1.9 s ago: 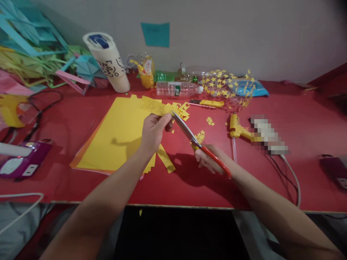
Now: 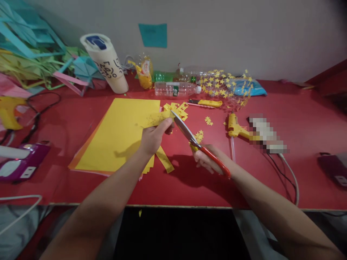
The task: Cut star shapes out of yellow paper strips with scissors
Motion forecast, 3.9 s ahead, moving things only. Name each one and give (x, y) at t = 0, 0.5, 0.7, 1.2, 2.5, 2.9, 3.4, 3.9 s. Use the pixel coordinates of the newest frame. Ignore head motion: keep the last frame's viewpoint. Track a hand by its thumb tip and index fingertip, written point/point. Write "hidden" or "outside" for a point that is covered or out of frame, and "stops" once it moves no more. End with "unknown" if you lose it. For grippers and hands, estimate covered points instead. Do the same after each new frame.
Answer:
yellow paper strip with star outlines: (155, 118) (158, 121) (158, 121) (158, 121) (157, 96) (158, 98) stops
left hand: (169, 119)/(172, 130) (170, 118)/(171, 131) (171, 118)/(171, 131) (170, 118)/(171, 130) (164, 115)/(166, 121) stops

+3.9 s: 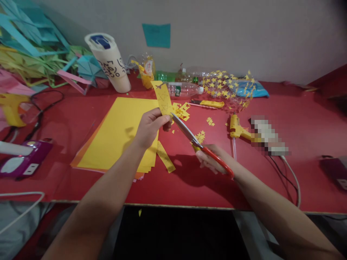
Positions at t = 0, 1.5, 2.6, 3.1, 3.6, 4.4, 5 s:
yellow paper strip with star outlines: (163, 97) (157, 101) (160, 104) (169, 95) (183, 94) (185, 109) (186, 110)

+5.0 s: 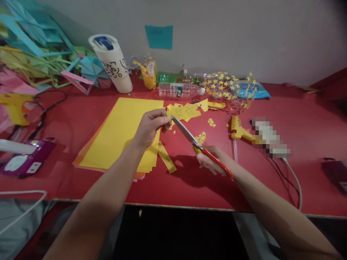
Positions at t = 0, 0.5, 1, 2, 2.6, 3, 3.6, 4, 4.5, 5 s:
yellow paper strip with star outlines: (188, 111) (187, 113) (187, 115) (186, 102) (185, 100) (186, 100) (191, 110) (189, 121) (181, 126) (180, 127)

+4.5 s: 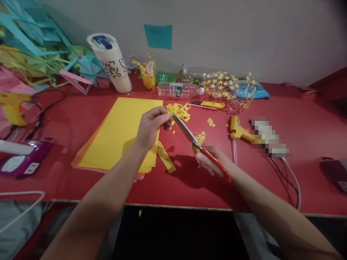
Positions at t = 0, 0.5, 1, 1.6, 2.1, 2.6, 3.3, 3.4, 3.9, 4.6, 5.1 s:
red-handled scissors: (199, 147) (199, 146) (199, 147) (199, 147) (199, 146) (200, 147) (198, 147) (198, 147) (199, 147) (219, 130) (208, 137)
yellow paper strip with star outlines: (181, 126) (179, 127) (178, 127) (186, 128) (189, 124) (189, 132) (189, 120) (189, 120) (189, 120) (189, 132) (197, 158)
left hand: (169, 116)/(169, 120) (169, 117)/(169, 121) (168, 117)/(168, 121) (168, 116)/(166, 120) (172, 118)/(169, 122) (171, 120)/(168, 122) (174, 118)/(171, 122) (174, 118)/(171, 122) (175, 119)/(171, 123) (178, 123)/(173, 125) (196, 148)/(194, 148)
right hand: (191, 154)/(204, 163) (191, 153)/(203, 163) (190, 154)/(202, 163) (189, 155)/(204, 162) (192, 155)/(204, 163) (193, 155)/(206, 163) (191, 154)/(199, 164) (191, 153)/(200, 164) (189, 153)/(200, 163) (205, 140)/(212, 151) (195, 148)/(200, 150)

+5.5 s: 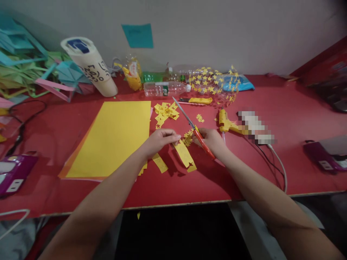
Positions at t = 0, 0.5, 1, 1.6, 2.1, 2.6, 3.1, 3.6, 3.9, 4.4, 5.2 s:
red-handled scissors: (195, 130) (194, 135) (196, 133) (191, 138) (190, 141) stops
yellow paper strip with star outlines: (185, 154) (186, 146) (178, 134) (152, 112) (150, 115) (149, 115) (149, 115) (148, 116) (147, 115) (149, 116) (146, 115)
left hand: (181, 138)/(177, 145) (178, 135)/(175, 135) (184, 144)/(181, 148) (154, 113)/(154, 121) (157, 115)/(159, 120) (156, 116)/(159, 118) (156, 116)/(158, 120) (156, 117)/(157, 122) (152, 114)/(152, 117) (154, 115)/(157, 122) (153, 116)/(154, 121)
right hand: (193, 139)/(197, 140) (185, 148)/(195, 148) (185, 146)/(193, 146) (182, 147)/(195, 149) (181, 150)/(194, 153) (180, 149)/(191, 155) stops

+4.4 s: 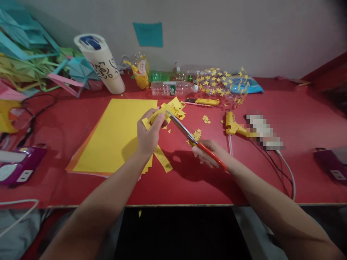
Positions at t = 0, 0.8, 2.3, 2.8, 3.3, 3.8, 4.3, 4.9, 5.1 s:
yellow paper strip with star outlines: (157, 114) (154, 114) (164, 115) (164, 115) (164, 113) (153, 108) (153, 100) stops
left hand: (163, 113)/(165, 121) (161, 114)/(162, 119) (169, 117)/(171, 126) (169, 117)/(172, 123) (168, 115)/(170, 122) (160, 109)/(160, 115) (163, 110)/(161, 110) (163, 111)/(162, 113) (164, 112)/(164, 114)

